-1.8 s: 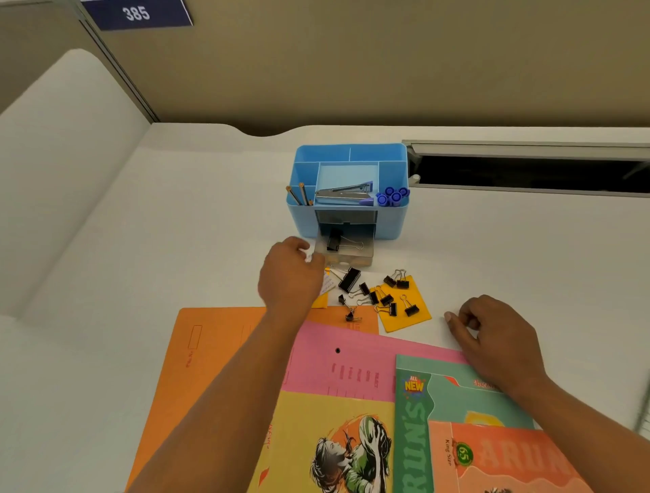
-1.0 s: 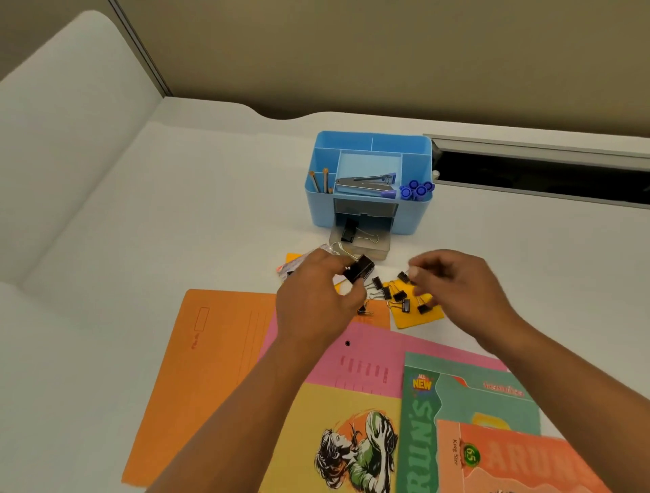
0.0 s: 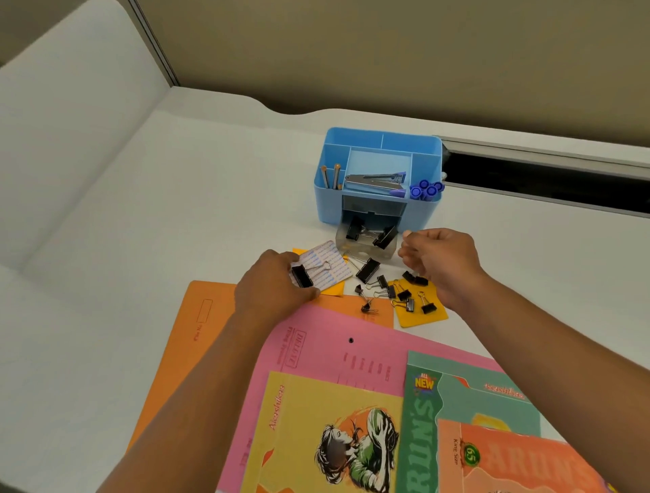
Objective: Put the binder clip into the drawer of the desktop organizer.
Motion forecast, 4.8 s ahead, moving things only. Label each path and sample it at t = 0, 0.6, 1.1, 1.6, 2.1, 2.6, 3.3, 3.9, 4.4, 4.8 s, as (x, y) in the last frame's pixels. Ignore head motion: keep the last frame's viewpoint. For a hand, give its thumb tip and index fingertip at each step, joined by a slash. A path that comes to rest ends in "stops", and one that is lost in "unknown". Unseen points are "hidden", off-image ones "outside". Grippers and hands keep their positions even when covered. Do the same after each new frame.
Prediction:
lower translucent organizer drawer: (366, 241) (366, 241) (366, 241) (366, 241) (366, 241) (366, 241) (373, 225) (389, 221) stops
large black binder clip: (302, 275) (308, 268) (350, 228) (355, 233) (355, 233) hidden hidden hidden hidden hidden
large black binder clip: (368, 270) (368, 270) (368, 270) (370, 268) (372, 262) (385, 238) hidden hidden hidden hidden
left hand: (319, 288)/(299, 254) (318, 275)/(305, 252) (353, 238)/(351, 202) (375, 271)/(362, 268) (377, 271)/(364, 261) (383, 222)/(372, 218) (392, 244)/(367, 231) (389, 199)/(383, 208) (386, 199)/(385, 215) (384, 203)/(384, 218)
right hand: (405, 233)/(407, 238) (384, 250)/(384, 240) (405, 260)/(403, 256) (409, 269)/(407, 268) (410, 270)/(408, 269) (432, 278)/(429, 281) (473, 268)/(476, 287) stops

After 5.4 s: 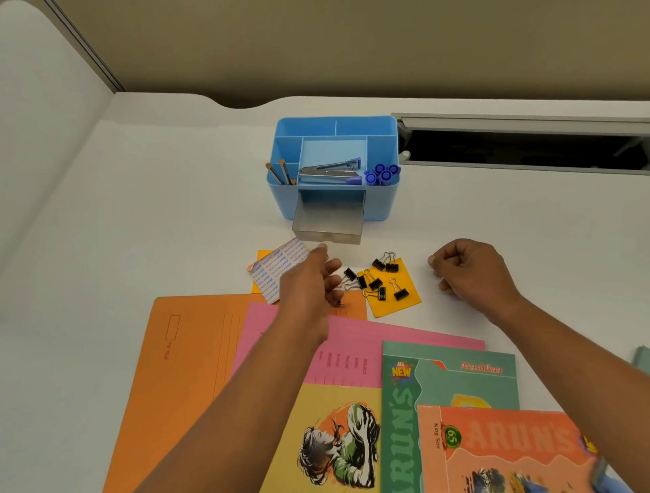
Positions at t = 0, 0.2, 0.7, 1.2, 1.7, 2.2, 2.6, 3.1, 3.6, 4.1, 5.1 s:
tiny black binder clip: (328, 284) (328, 284) (341, 301) (338, 266) (333, 299) (322, 219) (314, 228) stops
small black binder clip: (382, 294) (382, 294) (383, 295) (387, 297) (387, 298) (389, 294) (375, 246) (333, 229) stops
small black binder clip: (401, 294) (401, 294) (399, 296) (400, 301) (400, 302) (401, 299) (387, 254) (353, 213) (326, 219) stops
left hand: (328, 246)/(333, 255) (334, 282)/(328, 274) (344, 298)/(345, 290) (341, 266)/(345, 256) (337, 304)/(334, 297) (323, 219)/(320, 212) (295, 249)/(295, 244) (330, 294)/(320, 281) (324, 293)/(323, 291) (324, 294)/(306, 269) (314, 291)/(330, 273)
right hand: (432, 257)/(434, 263) (397, 282)/(397, 270) (375, 298)/(382, 285) (385, 302)/(387, 294) (384, 301)/(385, 294) (386, 303)/(390, 295) (373, 258)/(376, 246) (338, 212)/(340, 198) (343, 220)/(357, 220) (379, 249)/(387, 253) (387, 269)/(394, 278)

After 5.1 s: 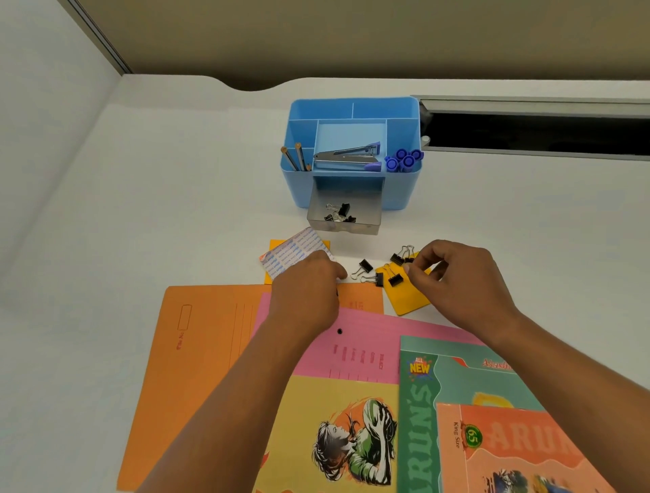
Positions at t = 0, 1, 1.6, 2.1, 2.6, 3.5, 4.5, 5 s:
small black binder clip: (336, 292) (369, 214) stops
small black binder clip: (366, 265) (366, 265) (366, 265) (364, 264) (328, 203) (321, 209) stops
small black binder clip: (379, 280) (379, 280) (379, 280) (397, 281) (408, 267) (362, 204) stops
small black binder clip: (396, 280) (396, 280) (396, 280) (396, 280) (396, 280) (396, 280) (384, 270) (326, 200)
small black binder clip: (409, 260) (409, 260) (409, 260) (409, 260) (409, 260) (409, 260) (424, 258) (425, 256)
left hand: (328, 283)/(345, 265) (357, 201)/(365, 179) (359, 275)/(355, 249) (370, 260)/(360, 252) (339, 204)/(329, 188) (377, 272)/(371, 262) (389, 266)/(376, 256) (334, 197)/(317, 174)
right hand: (406, 262)/(414, 272) (411, 258)/(419, 267) (371, 283)/(372, 261) (391, 286)/(395, 273) (401, 273)/(406, 262) (423, 245)/(415, 235) (418, 265)/(423, 249) (419, 263)/(422, 250)

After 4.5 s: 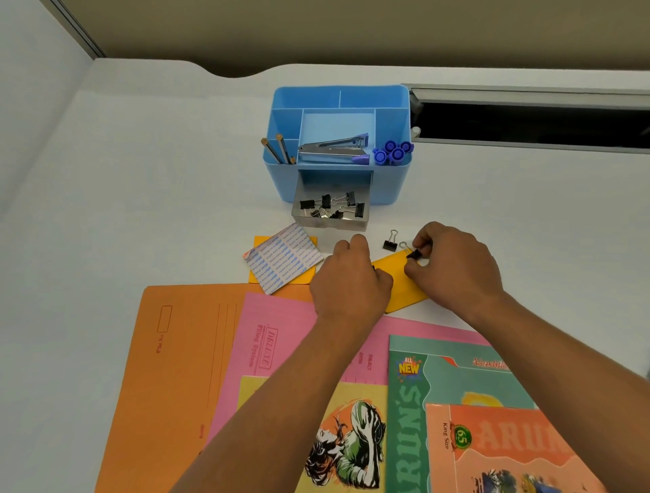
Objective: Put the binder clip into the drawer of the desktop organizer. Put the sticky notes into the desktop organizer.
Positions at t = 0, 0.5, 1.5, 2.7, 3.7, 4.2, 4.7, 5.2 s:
small black binder clip: (373, 267) (311, 195) hidden hidden hidden hidden hidden hidden
small black binder clip: (414, 254) (415, 252) (306, 184) (306, 184) hidden hidden hidden hidden
yellow-orange sticky note pad: (402, 282) (402, 282) (402, 282) (402, 282) (402, 282) (400, 285) (416, 147) (370, 64)
multicolour sticky note pad with printed backing: (283, 258) (283, 258) (283, 258) (283, 258) (283, 258) (291, 249) (294, 252) (280, 235)
left hand: (378, 264)/(365, 253) (320, 191)/(301, 167) (311, 263)/(299, 251) (330, 259)/(319, 244) (337, 237)/(327, 207) (297, 265)/(263, 226) (301, 271)/(272, 237) (281, 235)/(267, 238)
right hand: (408, 262)/(414, 245) (409, 259)/(412, 246) (382, 232)/(397, 228) (394, 256)/(399, 252) (410, 264)/(418, 267) (395, 296)/(400, 254) (434, 154)/(428, 152) (400, 50)/(394, 50)

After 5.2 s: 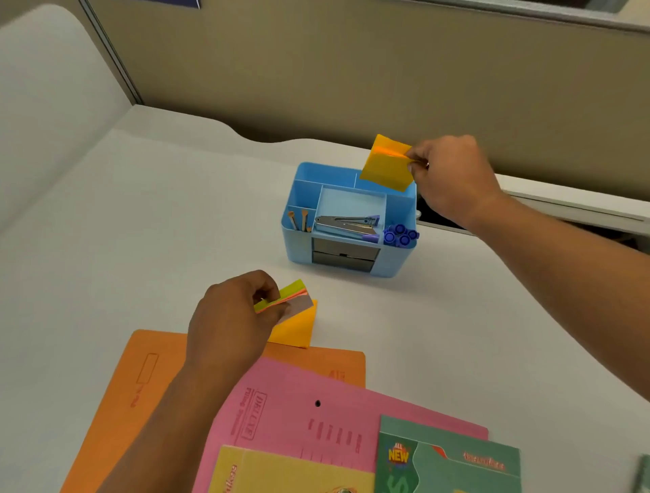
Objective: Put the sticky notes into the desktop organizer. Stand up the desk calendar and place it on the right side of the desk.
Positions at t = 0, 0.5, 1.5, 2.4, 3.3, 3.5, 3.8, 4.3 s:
yellow-orange sticky note pad: (389, 163) (373, 184) stops
multicolour sticky note pad with printed backing: (288, 301) (315, 272) (322, 176) (323, 166) stops
yellow-orange sticky note pad: (296, 328) (296, 328) (290, 320) (312, 194) (323, 174) stops
left hand: (288, 299)/(276, 302) (308, 277)/(296, 274) (292, 335)/(263, 272) (295, 278)/(264, 246) (287, 306)/(262, 263) (283, 303)/(255, 270) (301, 396)/(278, 354) outside/(357, 440)
right hand: (415, 157)/(408, 154) (346, 221)/(342, 202) (334, 169)/(339, 168) (353, 188)/(343, 187) (347, 158)/(355, 143) (368, 183)/(373, 162) (448, 370)/(452, 335) outside

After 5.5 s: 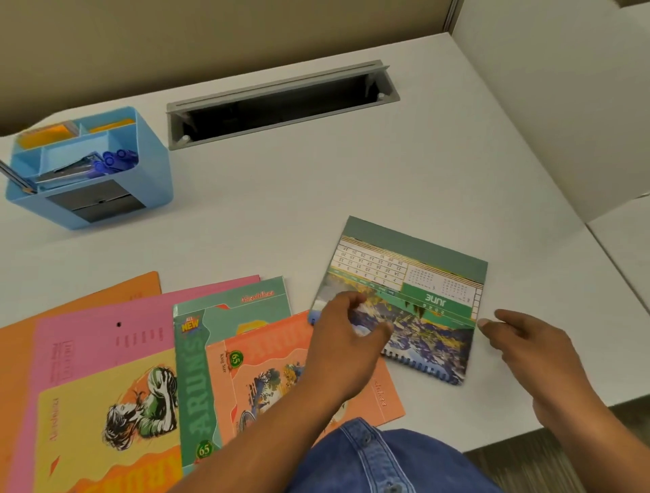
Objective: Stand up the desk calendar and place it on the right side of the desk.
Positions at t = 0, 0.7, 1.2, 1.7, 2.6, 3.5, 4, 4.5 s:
spiral-bound desk calendar: (402, 299) (408, 288) (419, 174) (385, 131) (383, 110) (383, 115) (381, 121) (383, 125)
left hand: (388, 319)/(366, 292) (335, 285)/(319, 274) (310, 155)/(314, 144) (294, 101)/(292, 91) (295, 95)/(293, 86) (285, 99)/(282, 87) (291, 112)/(282, 99) (235, 339)/(203, 306)
right hand: (481, 318)/(493, 307) (488, 298)/(479, 288) (530, 153)/(506, 150) (465, 84)/(453, 90) (446, 108)/(457, 96) (445, 123)/(467, 108) (440, 130)/(468, 113) (398, 286)/(397, 270)

